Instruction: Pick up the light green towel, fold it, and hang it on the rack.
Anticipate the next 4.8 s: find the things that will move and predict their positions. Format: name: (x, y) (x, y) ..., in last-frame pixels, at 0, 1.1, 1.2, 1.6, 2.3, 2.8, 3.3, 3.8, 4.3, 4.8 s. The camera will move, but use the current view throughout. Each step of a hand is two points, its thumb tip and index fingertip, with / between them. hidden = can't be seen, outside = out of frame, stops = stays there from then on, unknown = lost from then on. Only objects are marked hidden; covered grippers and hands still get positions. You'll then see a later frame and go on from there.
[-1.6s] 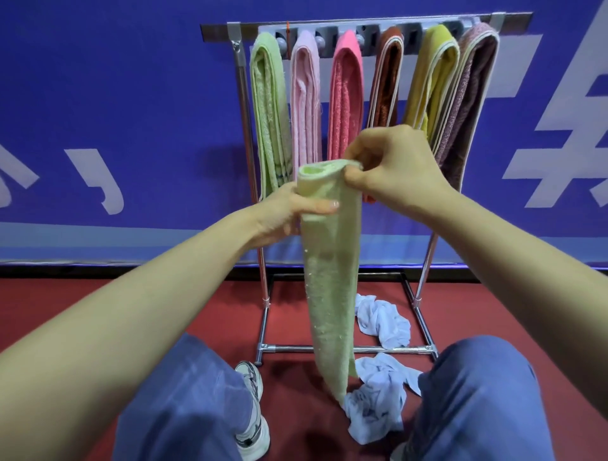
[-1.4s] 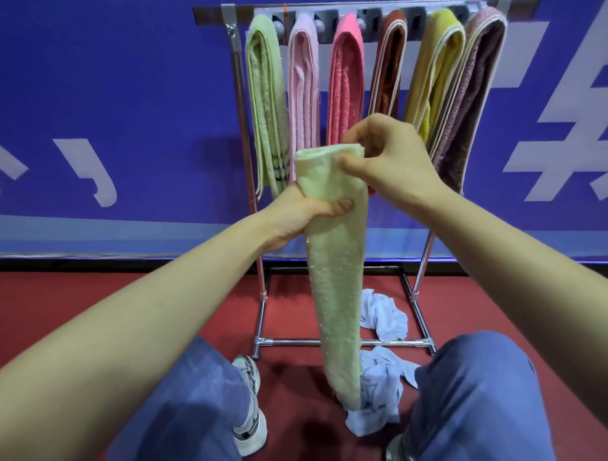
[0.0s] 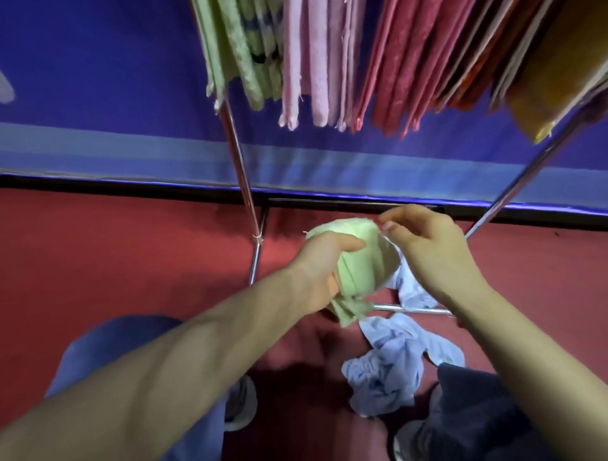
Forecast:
light green towel: (361, 259) (364, 236) (351, 219) (357, 230) (364, 270) (355, 221) (360, 219) (351, 220) (358, 220) (360, 219)
left hand: (363, 244)/(373, 242) (357, 252)/(366, 236) (355, 257)/(369, 235) (356, 246)/(367, 249) (356, 261)/(374, 257) (344, 224)/(343, 221) (343, 219)/(344, 215) (330, 212)/(334, 208) (352, 229)/(351, 214) (357, 241)/(366, 234)
right hand: (383, 226)/(375, 229) (369, 226)/(385, 228) (357, 246)/(371, 239) (361, 247)/(373, 245) (366, 241)/(361, 236) (367, 249)/(370, 225) (366, 244)/(378, 259) (366, 257)/(390, 269) (358, 256)/(380, 273) (363, 238)/(381, 240)

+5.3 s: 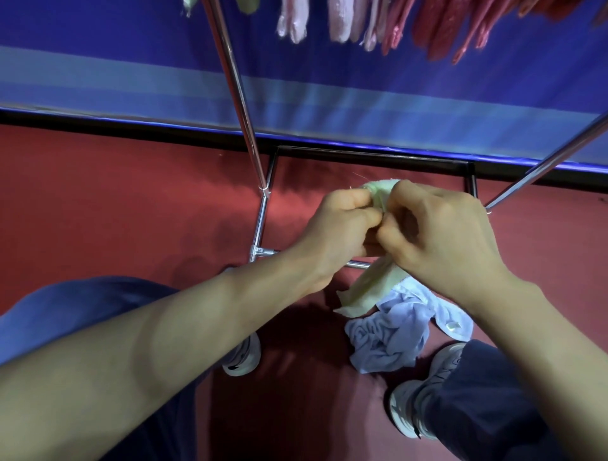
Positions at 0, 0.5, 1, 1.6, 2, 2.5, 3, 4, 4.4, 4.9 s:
light green towel: (381, 194) (395, 265) (379, 266) (382, 197) (387, 202) (415, 215) (386, 172) (388, 184) (394, 195) (396, 254)
left hand: (377, 222)/(402, 218) (400, 239)/(380, 245) (400, 229)/(388, 242) (365, 154)/(381, 158) (335, 125)/(361, 149) (379, 158)/(408, 198) (369, 173)/(392, 178) (387, 204)/(395, 194) (385, 202)/(401, 205) (386, 223)/(412, 224)
right hand: (389, 218)/(397, 220) (409, 219)/(396, 213) (403, 209)/(405, 205) (437, 155)/(365, 179) (412, 213)/(381, 198) (413, 195)/(400, 184) (387, 209)/(398, 200) (396, 236)/(401, 198) (400, 205)/(397, 194) (397, 196)/(391, 192)

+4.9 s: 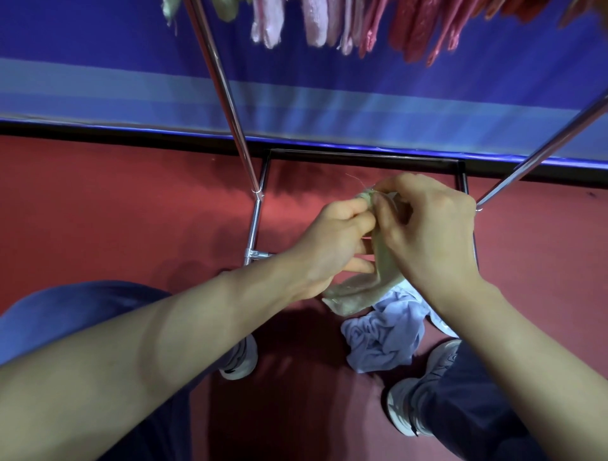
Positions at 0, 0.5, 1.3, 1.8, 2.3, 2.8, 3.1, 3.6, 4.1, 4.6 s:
light green towel: (382, 252) (381, 248) (371, 161) (383, 174) (389, 208) (394, 212) (393, 218) (346, 268) hidden hidden
left hand: (372, 222)/(397, 222) (371, 200)/(397, 202) (343, 157)/(368, 162) (367, 185)/(373, 165) (342, 179)/(357, 172) (361, 191)/(340, 160) (356, 179)/(356, 157) (401, 165)/(445, 117) unknown
right hand: (381, 195)/(376, 191) (387, 203)/(371, 185) (387, 237)/(369, 196) (417, 155)/(409, 168) (402, 182)/(380, 169) (413, 180)/(379, 169) (406, 184)/(373, 175) (375, 217)/(427, 133) unknown

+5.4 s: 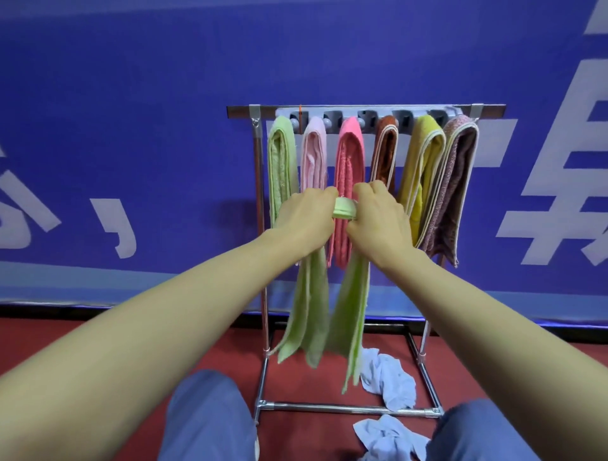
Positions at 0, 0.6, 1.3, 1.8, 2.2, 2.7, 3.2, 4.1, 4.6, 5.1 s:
light green towel: (344, 209) (279, 128) (281, 120) (281, 134) (285, 151) (287, 168) (286, 173) (285, 178) (283, 183) (284, 184)
left hand: (316, 211)/(329, 201) (252, 133)/(264, 125) (262, 121)/(272, 114) (257, 147)/(265, 145) (253, 187)/(257, 187) (276, 200)/(277, 203) (279, 206)/(275, 206) (289, 226)/(277, 218) (287, 226)/(280, 228) (287, 236)/(281, 229)
right hand: (359, 211)/(359, 199) (298, 129)/(290, 120) (296, 121)/(293, 116) (296, 145)/(294, 138) (313, 183)/(315, 170) (306, 203)/(309, 197) (312, 207)/(316, 201) (307, 231)/(297, 233) (293, 240)/(297, 237) (285, 252)/(293, 239)

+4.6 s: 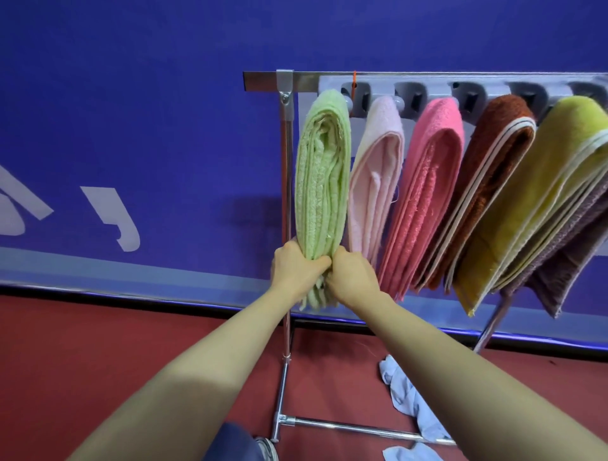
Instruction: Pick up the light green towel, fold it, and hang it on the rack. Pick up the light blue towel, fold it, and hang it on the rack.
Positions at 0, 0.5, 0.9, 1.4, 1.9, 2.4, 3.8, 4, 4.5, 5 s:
light blue towel: (410, 453) (410, 453) (410, 453) hidden hidden hidden outside outside outside (437, 454)
left hand: (329, 257)/(317, 252) (327, 266)/(316, 252) (320, 283)/(315, 271) (324, 301)/(329, 289) (333, 142)/(317, 121) (310, 131)/(317, 101) outside outside outside outside
right hand: (333, 268)/(338, 261) (322, 287)/(332, 263) (315, 275)/(315, 265) (304, 262)/(328, 260) (321, 268)/(339, 262) (323, 267)/(337, 261) outside outside outside (429, 403)/(440, 418)

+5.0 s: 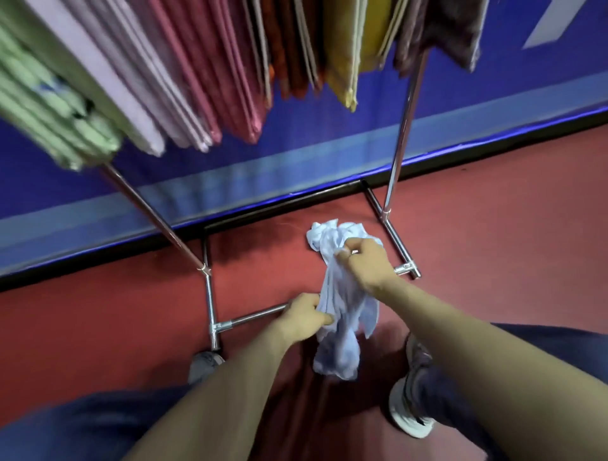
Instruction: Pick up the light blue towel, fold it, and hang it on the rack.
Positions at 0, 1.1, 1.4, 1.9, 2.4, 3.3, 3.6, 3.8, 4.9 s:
light blue towel: (344, 306) (278, 342) (309, 314) (286, 352) (328, 371) (327, 365) (323, 363) (321, 337) (310, 268)
left hand: (330, 320)/(329, 319) (332, 312)/(291, 244) (264, 236)/(271, 242) (249, 244)/(268, 229) (314, 252)/(312, 210) (339, 275)/(302, 273) (325, 258)/(309, 257) (291, 218)/(283, 218) (117, 82)/(78, 100)
right hand: (339, 254)/(350, 264) (296, 99)/(282, 116) (277, 133)/(254, 139) (305, 256)/(318, 255) (305, 258)/(329, 262) (331, 278)/(328, 270) (335, 274)/(352, 270) (374, 271)/(377, 275) (508, 3)/outside

